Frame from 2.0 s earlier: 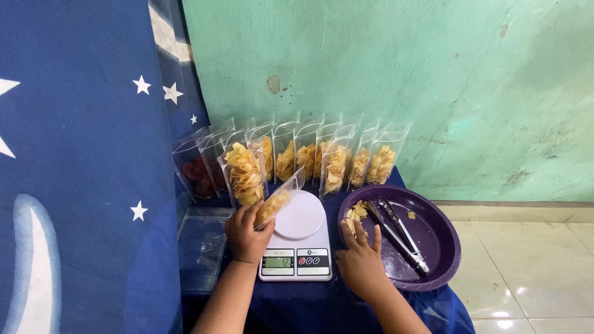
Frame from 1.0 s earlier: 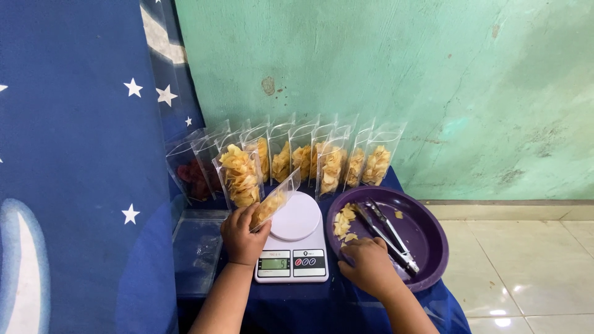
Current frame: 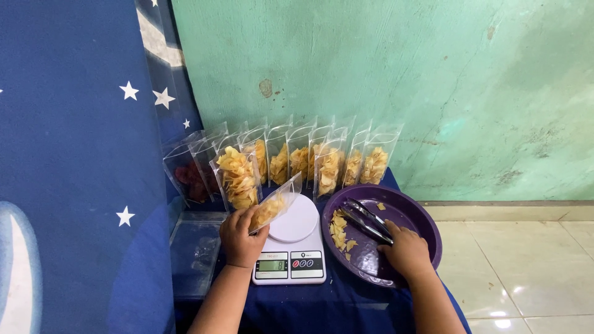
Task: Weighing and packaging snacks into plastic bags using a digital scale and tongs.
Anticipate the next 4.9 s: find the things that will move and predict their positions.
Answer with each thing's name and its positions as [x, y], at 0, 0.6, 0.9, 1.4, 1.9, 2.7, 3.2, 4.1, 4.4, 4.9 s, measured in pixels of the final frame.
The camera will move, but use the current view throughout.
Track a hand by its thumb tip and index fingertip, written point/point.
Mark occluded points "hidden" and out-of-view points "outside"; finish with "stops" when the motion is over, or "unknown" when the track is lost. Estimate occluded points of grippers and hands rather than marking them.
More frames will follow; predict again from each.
clear plastic bag of chips: [273, 207] [278, 212] [281, 217] [286, 221] stops
metal tongs: [370, 224] [374, 233] [363, 233] [360, 235] [363, 233] [367, 226] [390, 260] [383, 237] [381, 240] [368, 235]
left hand: [265, 221]/[257, 208] [267, 227]/[262, 208] [271, 231]/[267, 210] [283, 238]/[274, 212] [281, 236]/[273, 215] [278, 234]/[273, 215] stops
right hand: [380, 247]/[388, 220] [391, 239]/[406, 263] [380, 240]/[398, 261] [377, 240]/[395, 262] [383, 239]/[402, 260] [378, 238]/[383, 236] [419, 273]/[409, 253] [395, 255]/[401, 233] [401, 249]/[418, 269] [387, 244]/[405, 258]

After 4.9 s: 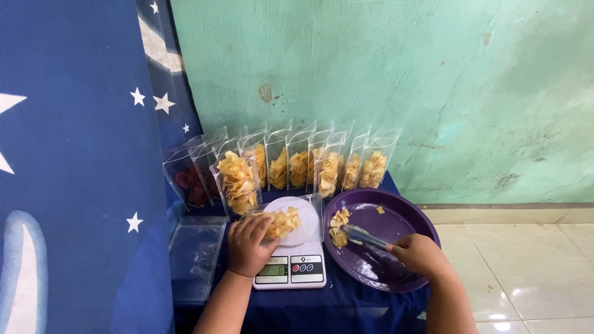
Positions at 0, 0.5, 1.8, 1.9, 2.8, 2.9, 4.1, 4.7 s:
clear plastic bag of chips: [287, 223] [288, 223] [294, 227] [295, 227] [286, 214] [276, 211] stops
metal tongs: [368, 238] [375, 234] [352, 230] [352, 228] [385, 220] [388, 223] [358, 281] [381, 251]
left hand: [277, 236]/[273, 220] [279, 238]/[274, 220] [285, 241]/[281, 225] [285, 241]/[281, 224] [279, 231]/[269, 216] [274, 231]/[260, 214] stops
right hand: [387, 247]/[405, 261] [396, 245]/[406, 263] [371, 237]/[377, 252] [370, 237]/[373, 240] [400, 235]/[407, 217] [401, 244]/[406, 223] [378, 287]/[399, 287] [405, 263]/[417, 272]

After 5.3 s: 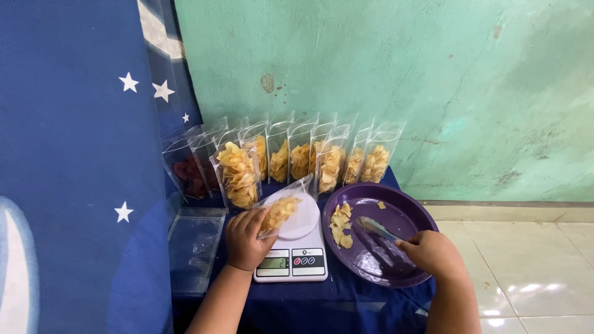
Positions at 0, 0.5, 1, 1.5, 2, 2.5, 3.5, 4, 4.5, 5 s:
clear plastic bag of chips: [283, 210] [292, 216] [295, 220] [298, 222] [291, 215] [286, 214] [292, 217] [294, 218] [283, 207] [263, 197]
metal tongs: [382, 232] [371, 233] [375, 229] [359, 234] [372, 223] [379, 229] [374, 222] [354, 230] [375, 215] [376, 220]
left hand: [275, 227]/[269, 209] [282, 231]/[278, 214] [288, 236]/[282, 219] [285, 233]/[285, 222] [282, 232]/[275, 211] [279, 229]/[272, 211] [286, 234]/[278, 213] [282, 232]/[281, 215] [275, 225]/[268, 208] [266, 218]/[251, 204]
right hand: [398, 243]/[405, 255] [389, 244]/[393, 252] [400, 245]/[400, 256] [383, 247]/[386, 253] [383, 245]/[392, 220] [395, 241]/[406, 263] [396, 239]/[398, 249] [372, 245]/[377, 241] [382, 235]/[394, 222] [385, 232]/[389, 243]

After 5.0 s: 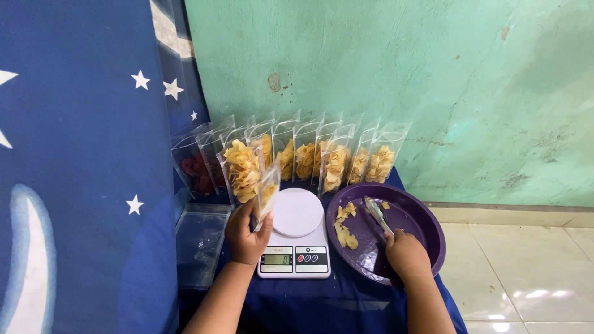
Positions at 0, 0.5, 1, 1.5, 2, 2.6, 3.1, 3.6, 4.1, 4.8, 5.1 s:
clear plastic bag of chips: [267, 194] [294, 186] [295, 190] [295, 190] [295, 190] [295, 190] [295, 190] [295, 190] [296, 188] [235, 191] [231, 193]
left hand: [270, 215]/[256, 200] [293, 202]/[283, 181] [244, 202]/[252, 204] [245, 203]/[252, 213] [245, 203]/[251, 211] [248, 203]/[249, 205] [251, 205]/[252, 208] [260, 209]/[259, 203] [283, 202]/[279, 190] [215, 204]/[216, 200] [214, 209]/[215, 204]
right hand: [388, 232]/[392, 243] [386, 232]/[390, 242] [386, 232]/[390, 240] [386, 233]/[390, 243] [392, 235]/[397, 245] [393, 234]/[399, 233] [393, 234]/[397, 236] [393, 234]/[398, 233] [393, 235]/[397, 234] [392, 235]/[395, 239] [393, 234]/[395, 245]

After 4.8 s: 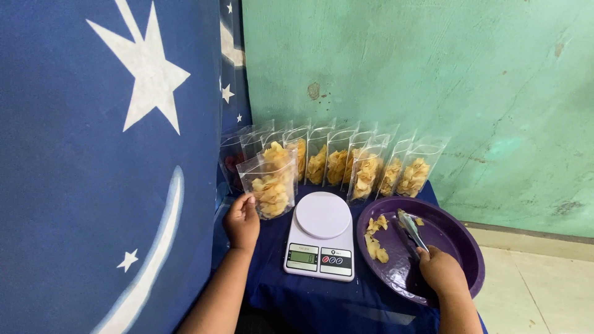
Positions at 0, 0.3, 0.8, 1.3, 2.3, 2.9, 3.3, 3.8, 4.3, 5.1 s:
clear plastic bag of chips: [270, 188] [267, 190] [296, 176] [305, 171] [303, 172] [303, 172] [303, 172] [302, 170] [361, 169] [424, 171]
left hand: [251, 199]/[252, 195] [249, 203]/[251, 199] [279, 191]/[282, 184] [291, 193]/[292, 182] [274, 195]/[264, 185] [289, 182]/[282, 171] [297, 182]/[293, 177] [292, 184]/[291, 186] [345, 182]/[342, 181] [407, 175]/[405, 177]

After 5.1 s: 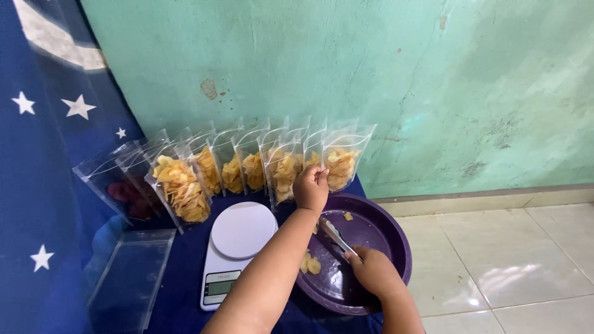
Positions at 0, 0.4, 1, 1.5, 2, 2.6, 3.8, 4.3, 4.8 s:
left hand: [325, 170]/[323, 172] [331, 176]/[329, 180] [321, 180]/[325, 179] [310, 184]/[316, 177] [279, 195]/[277, 188] [200, 226]/[200, 223] [202, 231]/[203, 228] [206, 226]/[207, 224] [277, 191]/[265, 179]
right hand: [349, 253]/[351, 248] [348, 254]/[346, 255] [348, 253]/[346, 258] [348, 253]/[345, 260] [348, 254]/[346, 253] [353, 244]/[362, 238] [355, 257]/[361, 251] [346, 253]/[357, 243] [346, 252]/[357, 241]

